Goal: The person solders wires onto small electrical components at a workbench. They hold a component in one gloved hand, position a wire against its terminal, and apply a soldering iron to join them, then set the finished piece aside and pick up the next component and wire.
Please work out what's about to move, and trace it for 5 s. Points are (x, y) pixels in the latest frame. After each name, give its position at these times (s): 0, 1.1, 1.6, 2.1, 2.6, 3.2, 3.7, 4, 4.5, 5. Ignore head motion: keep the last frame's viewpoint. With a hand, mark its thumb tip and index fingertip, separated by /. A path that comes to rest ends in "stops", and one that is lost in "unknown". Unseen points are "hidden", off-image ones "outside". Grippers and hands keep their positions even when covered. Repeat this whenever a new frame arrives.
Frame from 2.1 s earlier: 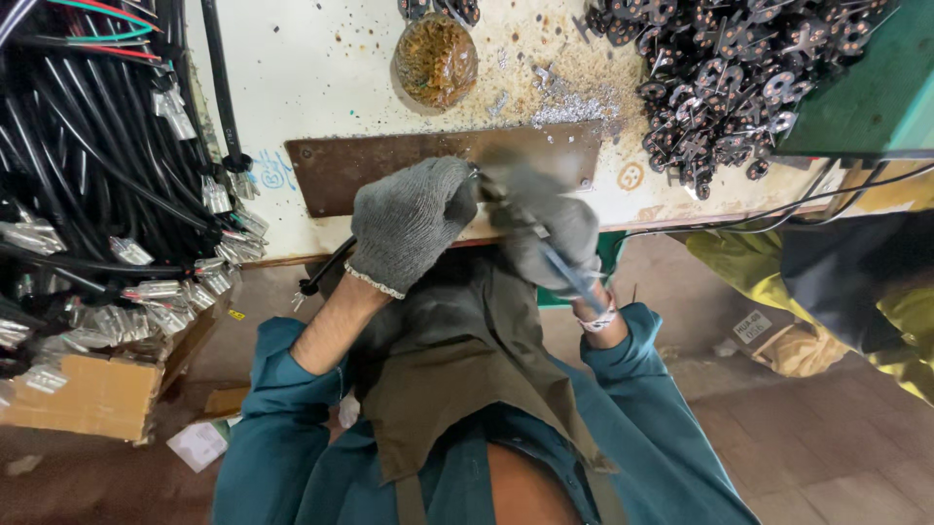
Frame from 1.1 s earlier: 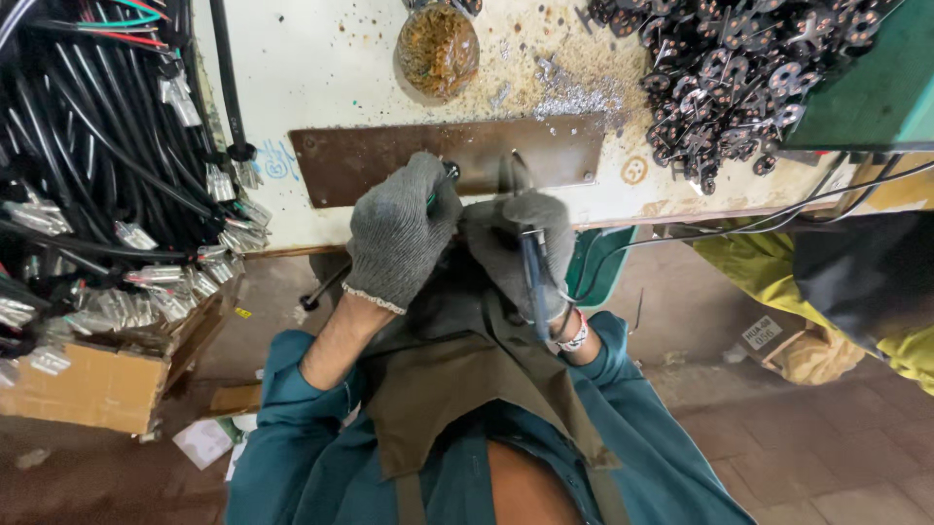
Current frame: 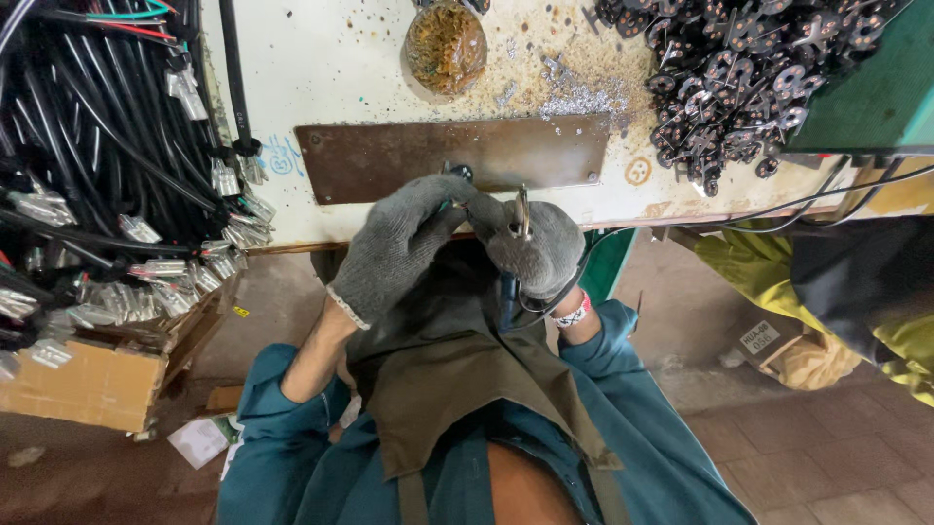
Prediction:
blue-handled soldering iron: (515, 260) (561, 228) (530, 240) (532, 230) (534, 227) (552, 257) (541, 264) (545, 258) (551, 258) (535, 263)
black cable with coloured wires: (450, 207) (387, 84) (434, 208) (317, 244) (325, 242) (326, 239) (333, 241) stops
small round black component: (461, 174) (461, 174) (461, 174) (474, 178) (476, 176) stops
left hand: (460, 212)/(458, 191) (402, 93)/(386, 97) (448, 211)/(442, 198) (458, 197)/(459, 184) (460, 189)/(457, 176) (461, 181)/(458, 168) (470, 196)/(464, 183) (471, 184)/(464, 178) (470, 190)/(467, 176) (473, 192)/(467, 182)
right hand: (487, 230)/(498, 205) (505, 191)/(506, 182) (479, 207)/(515, 192) (482, 200)/(511, 184) (478, 202)/(505, 172) (510, 236)/(522, 216) (510, 241)/(511, 227) (508, 234)/(513, 218) (514, 234)/(520, 221) (500, 237)/(509, 224)

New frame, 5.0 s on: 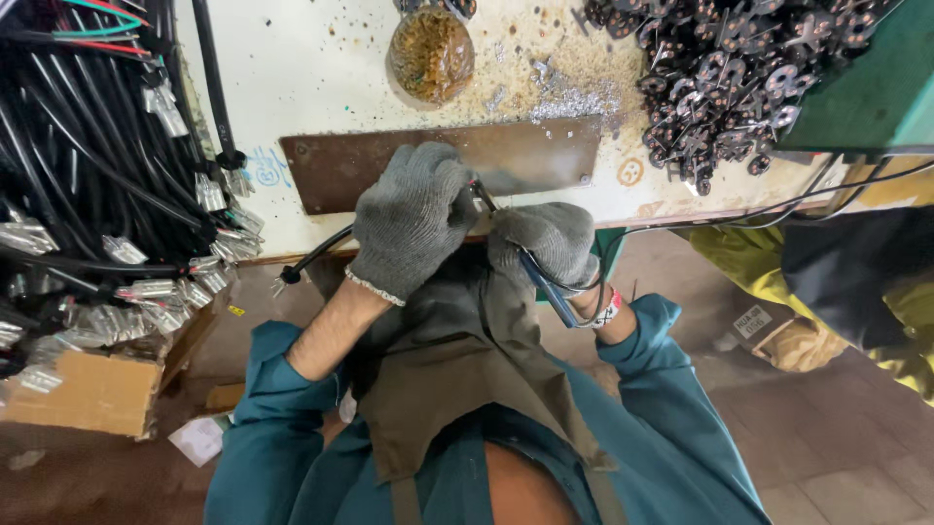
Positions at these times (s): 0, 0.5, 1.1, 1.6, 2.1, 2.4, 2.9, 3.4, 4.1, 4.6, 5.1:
blue-handled soldering iron: (528, 261) (609, 219) (598, 93) (559, 220) (544, 207) (533, 210) (561, 198) (552, 195) (563, 94) (524, 217) (595, 230)
black cable with coloured wires: (324, 246) (323, 242) (292, 245) (297, 247) (297, 245) (297, 250) (297, 249) (296, 243) stops
small round black component: (473, 181) (473, 172) (434, 164) (441, 164) (438, 163) (439, 169) (439, 167) (439, 164) stops
small round black component: hidden hidden hidden outside outside outside outside outside (544, 58) (513, 93) (488, 120)
left hand: (464, 192)/(458, 182) (462, 180)/(458, 174) (419, 171)/(414, 170) (429, 166)/(420, 170) (423, 167)/(416, 167) (428, 170)/(421, 171) (427, 172)/(420, 172) (425, 164)/(417, 162) (424, 165)/(417, 166) (424, 169)/(416, 166) (430, 170)/(423, 168)
right hand: (493, 235)/(501, 223) (544, 199)/(547, 180) (569, 29)/(606, 11) (520, 177)/(561, 165) (493, 181)/(525, 149) (502, 174)/(516, 152) (510, 176)/(545, 147) (477, 251)/(507, 160) (515, 47)/(551, 32) (506, 191)/(506, 170) (563, 204)/(589, 181)

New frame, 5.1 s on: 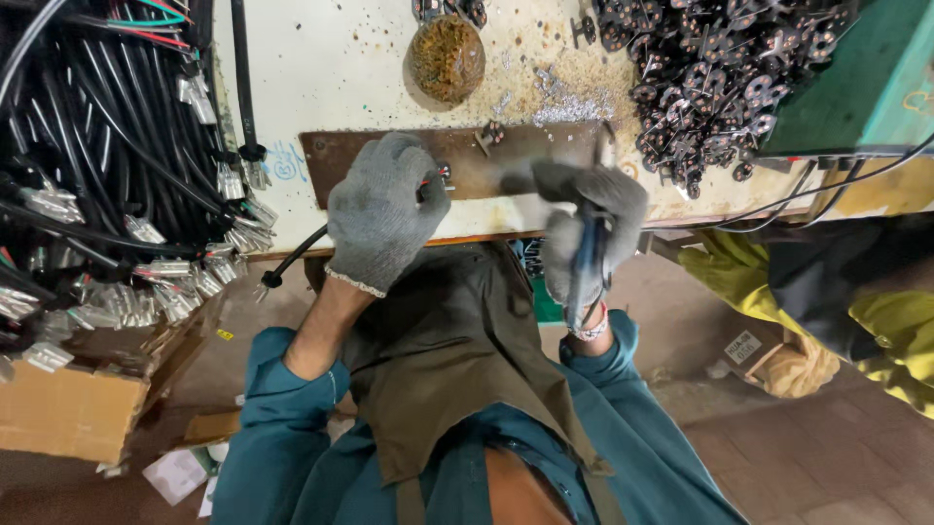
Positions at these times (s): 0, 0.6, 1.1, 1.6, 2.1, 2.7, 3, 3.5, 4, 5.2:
blue-handled soldering iron: (593, 236) (517, 205) (561, 210) (555, 210) (578, 227) (538, 235) (538, 239) (540, 270) (545, 256) (536, 221)
black cable with coloured wires: (305, 245) (411, 212) hidden hidden hidden hidden hidden hidden hidden hidden
black cable with coloured wires: (244, 70) (244, 70) (244, 70) (254, 23) (460, 257) (455, 234) (456, 232) (438, 229) (460, 244) (412, 120)
small round black component: (444, 171) (457, 192) hidden hidden hidden hidden hidden hidden hidden hidden
small round black component: (490, 134) (487, 135) (504, 145) (497, 153) (500, 153) (500, 153) (500, 153) (500, 153) (500, 153) (497, 168)
left hand: (435, 181)/(429, 177) (419, 222)/(402, 189) (403, 161)/(414, 106) (257, 100)/(235, 81) (432, 290)/(433, 263) (454, 254)/(449, 240) (454, 246)/(448, 230) (444, 241)/(439, 222) (458, 258)/(450, 239) (429, 108)/(419, 110)
right hand: (561, 212)/(586, 190) (467, 190)/(515, 165) (529, 183)/(550, 174) (524, 190)/(548, 177) (519, 199)/(505, 211) (483, 230)/(525, 194) (476, 237)/(506, 210) (466, 250)/(463, 236) (468, 250)/(470, 235) (483, 187)/(531, 172)

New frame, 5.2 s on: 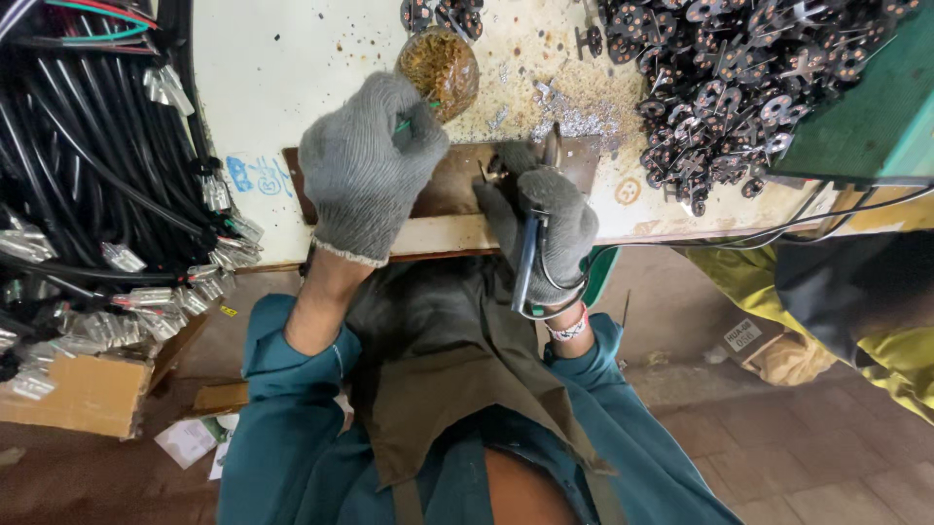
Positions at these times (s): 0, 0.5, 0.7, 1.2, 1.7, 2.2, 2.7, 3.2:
blue-handled soldering iron: (534, 226) (523, 233) (538, 267) (535, 268) (526, 267) (530, 260) stops
black cable with coloured wires: (404, 125) (310, 287) (319, 272) (323, 271) stops
small round black component: (496, 171) (467, 178) stops
left hand: (425, 109)/(413, 111) (441, 201)/(438, 186) (452, 204)/(450, 188) (454, 200)/(448, 187) (463, 204)/(458, 189) (462, 198)/(456, 178) stops
right hand: (481, 188)/(531, 177) (477, 231)/(520, 200) (518, 237)/(520, 233) (505, 236)/(509, 227) (491, 238)/(498, 228) (497, 230)/(504, 218) stops

